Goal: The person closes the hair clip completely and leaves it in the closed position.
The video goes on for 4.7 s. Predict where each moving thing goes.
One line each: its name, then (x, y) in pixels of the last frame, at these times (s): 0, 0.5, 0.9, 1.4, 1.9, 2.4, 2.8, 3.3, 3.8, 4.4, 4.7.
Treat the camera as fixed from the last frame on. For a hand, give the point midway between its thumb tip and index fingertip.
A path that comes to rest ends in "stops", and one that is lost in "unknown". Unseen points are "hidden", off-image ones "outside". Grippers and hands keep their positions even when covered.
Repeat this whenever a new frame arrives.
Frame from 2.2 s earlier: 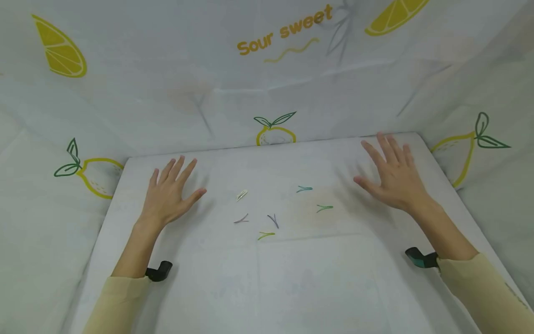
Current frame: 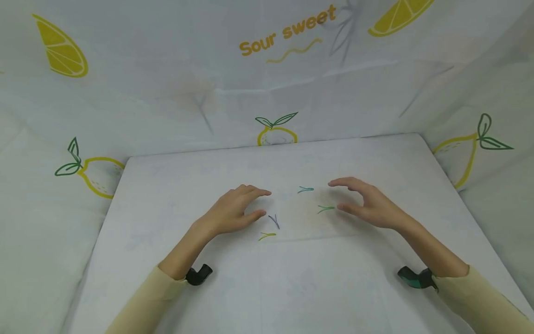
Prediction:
green hair clip: (325, 209) (325, 209) (325, 209) (325, 209) (325, 209) (325, 209) (324, 210) (323, 208) (321, 205) (318, 205) (315, 205)
left hand: (273, 204) (295, 213) (308, 217) (321, 218) (326, 212) (328, 211) (329, 213) (328, 209) (324, 208) (320, 209) (317, 209)
right hand: (341, 198) (336, 203) (336, 206) (337, 206) (338, 208) (338, 212) (338, 211) (337, 208) (334, 207) (332, 208) (329, 208)

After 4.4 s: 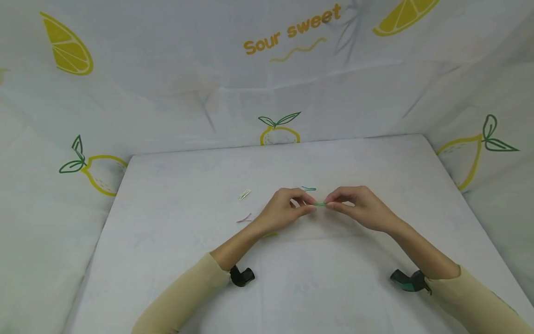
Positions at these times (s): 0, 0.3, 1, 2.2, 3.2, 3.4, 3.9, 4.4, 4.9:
green hair clip: (320, 205) (318, 205) (315, 206) (309, 201) (300, 197) (295, 197) (282, 197) (278, 200) (278, 202)
left hand: (323, 209) (320, 209) (317, 208) (310, 206) (299, 202) (294, 201) (281, 201) (277, 203) (277, 205)
right hand: (334, 208) (332, 209) (329, 209) (323, 203) (311, 201) (306, 200) (293, 201) (288, 204) (288, 205)

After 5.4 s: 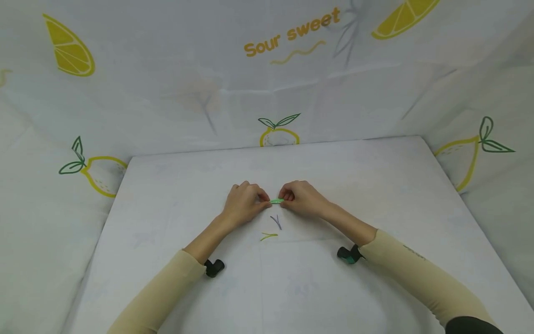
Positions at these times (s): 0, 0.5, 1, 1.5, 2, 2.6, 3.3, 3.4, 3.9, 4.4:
left hand: (276, 204) (275, 203) (276, 204) (276, 204) (275, 204) (277, 204) (279, 213) (279, 214) (280, 218) (281, 219)
right hand: (287, 203) (288, 202) (288, 202) (288, 202) (288, 203) (288, 203) (289, 209) (289, 210) (288, 220) (286, 225)

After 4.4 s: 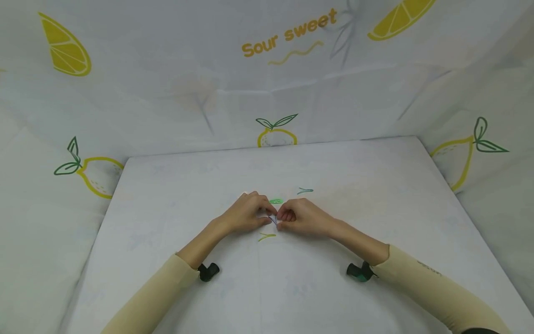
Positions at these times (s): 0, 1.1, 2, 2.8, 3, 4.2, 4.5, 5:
purple hair clip: (275, 222) (275, 222) (277, 212) (276, 203) stops
left hand: (279, 219) (278, 221) (278, 214) (276, 206) stops
right hand: (284, 225) (287, 227) (291, 214) (287, 206) stops

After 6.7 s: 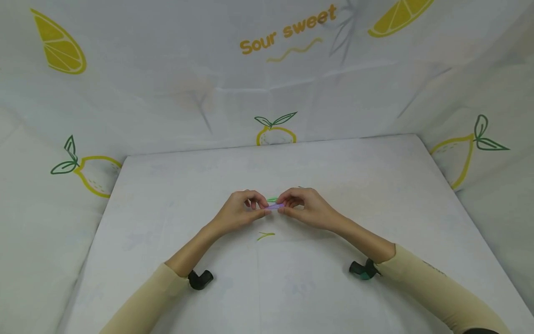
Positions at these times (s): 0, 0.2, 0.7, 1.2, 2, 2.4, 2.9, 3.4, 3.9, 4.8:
purple hair clip: (274, 207) (274, 209) (274, 213) (274, 215) stops
left hand: (274, 212) (273, 213) (273, 217) (274, 219) (274, 221) (274, 222) (274, 221) (274, 221) (274, 222) (270, 224)

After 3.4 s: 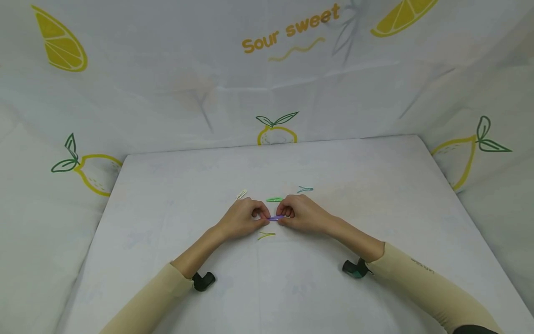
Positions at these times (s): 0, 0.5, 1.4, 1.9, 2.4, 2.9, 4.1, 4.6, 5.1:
yellow hair clip: (266, 235) (266, 235) (266, 235) (266, 235) (266, 235) (265, 236) (264, 224) stops
left hand: (274, 221) (275, 222) (271, 224) (269, 233) (266, 238) (266, 240) (266, 228) stops
right hand: (285, 219) (285, 219) (284, 220) (278, 228) (276, 237) (278, 236) (277, 225) stops

